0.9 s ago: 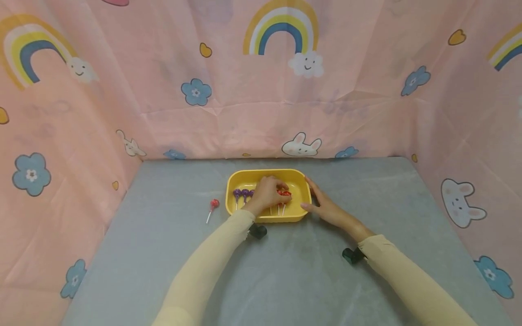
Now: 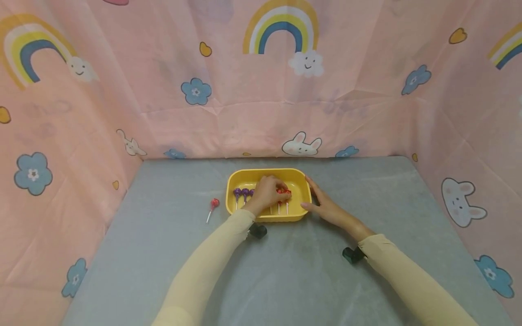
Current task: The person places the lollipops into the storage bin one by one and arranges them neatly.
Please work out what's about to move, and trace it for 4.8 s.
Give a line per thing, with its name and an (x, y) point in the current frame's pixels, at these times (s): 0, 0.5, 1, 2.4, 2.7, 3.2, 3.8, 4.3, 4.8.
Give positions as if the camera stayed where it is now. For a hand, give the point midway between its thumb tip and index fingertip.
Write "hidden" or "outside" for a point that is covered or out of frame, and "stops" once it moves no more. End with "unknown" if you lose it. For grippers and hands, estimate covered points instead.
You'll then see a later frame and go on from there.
left hand: (296, 193) (296, 193) (295, 189) (220, 189) (221, 195) (223, 200) (225, 202) (225, 202) (225, 193)

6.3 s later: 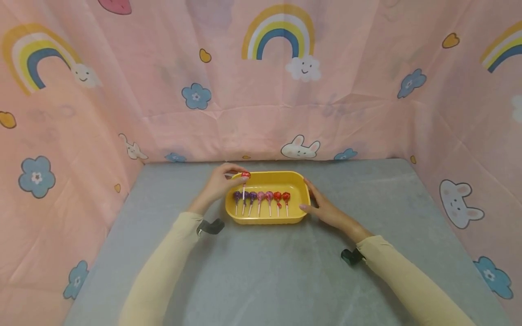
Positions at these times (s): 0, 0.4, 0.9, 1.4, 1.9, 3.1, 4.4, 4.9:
red lollipop with white stick: (245, 179) (260, 178) (271, 180) (284, 184) (291, 187) (296, 196) stops
left hand: (255, 175) (269, 175) (281, 176) (293, 179) (300, 183) (304, 191) (303, 196) (303, 195)

